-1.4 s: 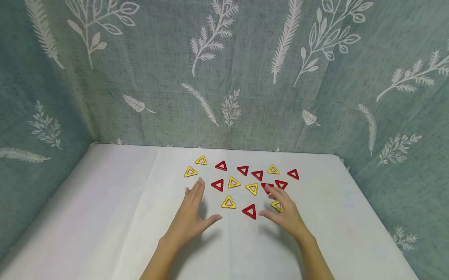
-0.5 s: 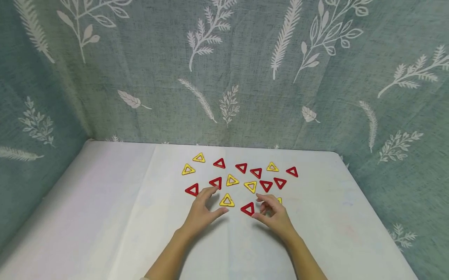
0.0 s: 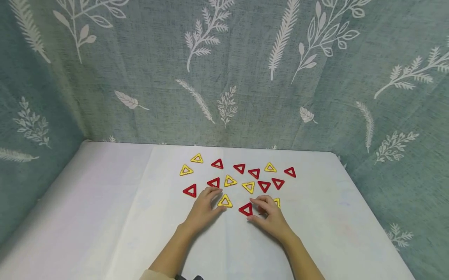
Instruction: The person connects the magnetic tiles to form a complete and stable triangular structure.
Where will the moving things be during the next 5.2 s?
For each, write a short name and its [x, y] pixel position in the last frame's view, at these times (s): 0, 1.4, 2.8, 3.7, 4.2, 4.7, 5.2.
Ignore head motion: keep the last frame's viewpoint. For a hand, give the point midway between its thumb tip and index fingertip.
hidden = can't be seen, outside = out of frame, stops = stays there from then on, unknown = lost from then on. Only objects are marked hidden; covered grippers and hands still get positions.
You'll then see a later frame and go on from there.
yellow triangular magnetic tile: [225, 201] [230, 211] stops
red triangular magnetic tile: [246, 209] [240, 212] [239, 213] stops
yellow triangular magnetic tile: [276, 203] [276, 203] [274, 207] [274, 204] [272, 205] [265, 205] [258, 207]
left hand: [220, 199] [227, 210] stops
right hand: [243, 209] [237, 211] [258, 204] [272, 203] [267, 205] [260, 206] [254, 208]

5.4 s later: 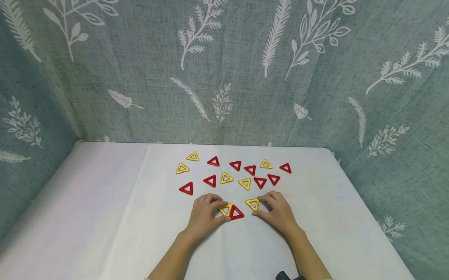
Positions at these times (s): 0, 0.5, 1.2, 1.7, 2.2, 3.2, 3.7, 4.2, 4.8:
yellow triangular magnetic tile: [253, 204] [247, 208] [244, 208] stops
red triangular magnetic tile: [274, 179] [274, 179] [274, 179] [274, 179] [274, 179] [274, 179] [276, 182] [275, 191] [271, 197]
right hand: [248, 205] [244, 210] [241, 210] [240, 208] [247, 200] [270, 179] [271, 181] [269, 191] [266, 199]

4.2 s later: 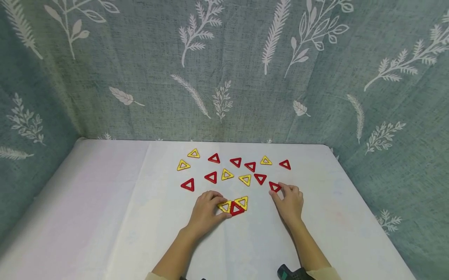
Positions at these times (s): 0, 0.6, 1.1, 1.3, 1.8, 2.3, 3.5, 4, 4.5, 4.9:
yellow triangular magnetic tile: [225, 207] [226, 211] [226, 210] [226, 211] [225, 211] [226, 212] [229, 213] [230, 218] stops
yellow triangular magnetic tile: [242, 202] [241, 204] [241, 203] [241, 203] [238, 200] [238, 199] [236, 198] [235, 200] stops
red triangular magnetic tile: [275, 187] [271, 192] [266, 190] [265, 190] [262, 196] [255, 205] [247, 211] stops
right hand: [269, 187] [266, 194] [262, 190] [260, 189] [257, 194] [249, 203] [240, 210] stops

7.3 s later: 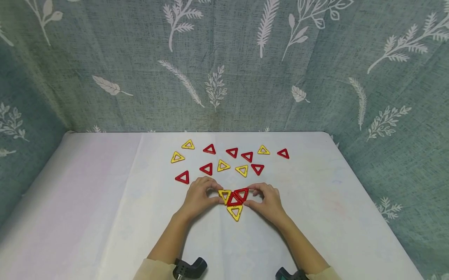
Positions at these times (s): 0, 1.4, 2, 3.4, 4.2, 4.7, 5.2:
yellow triangular magnetic tile: [235, 212] [238, 214] [238, 215] [241, 213] [247, 208] [245, 204] [243, 205]
yellow triangular magnetic tile: [225, 195] [232, 198] [233, 199] hidden [235, 199] [231, 199] [231, 199]
red triangular magnetic tile: [242, 194] [241, 197] [238, 199] [237, 200] [236, 206] [232, 206] [231, 206]
left hand: [218, 195] [226, 200] [228, 204] [227, 196] [228, 203] stops
right hand: [240, 194] [239, 199] [237, 202] [236, 199] [238, 206] stops

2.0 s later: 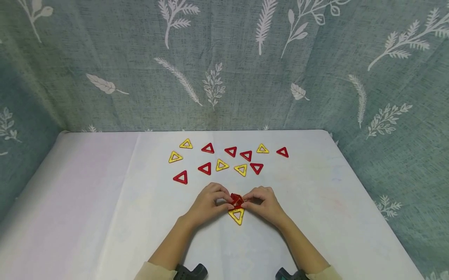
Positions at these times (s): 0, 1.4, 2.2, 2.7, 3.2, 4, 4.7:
yellow triangular magnetic tile: [237, 215] [240, 213] [247, 208] [244, 204] [243, 205] [238, 203] [238, 204]
red triangular magnetic tile: [237, 199] [236, 200] [235, 206] stops

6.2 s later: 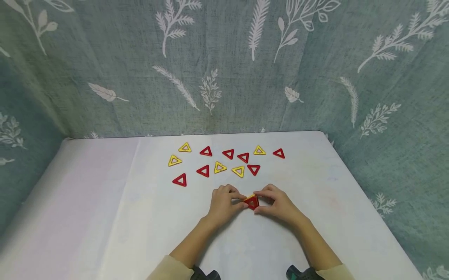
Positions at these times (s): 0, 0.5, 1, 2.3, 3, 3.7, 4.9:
yellow triangular magnetic tile: [256, 201] [273, 199] [285, 191] [292, 185] stops
red triangular magnetic tile: [252, 204] [269, 202] [281, 194] [289, 190] stops
yellow triangular magnetic tile: [249, 197] [266, 195] [279, 188] [286, 184] stops
red triangular magnetic tile: [251, 203] [269, 201] [281, 193] [291, 189] stops
left hand: [241, 201] [257, 199] [270, 192] [253, 195] [225, 192] [190, 187] [175, 180]
right hand: [247, 202] [263, 199] [279, 192] [288, 193] [264, 189] [238, 180] [204, 171]

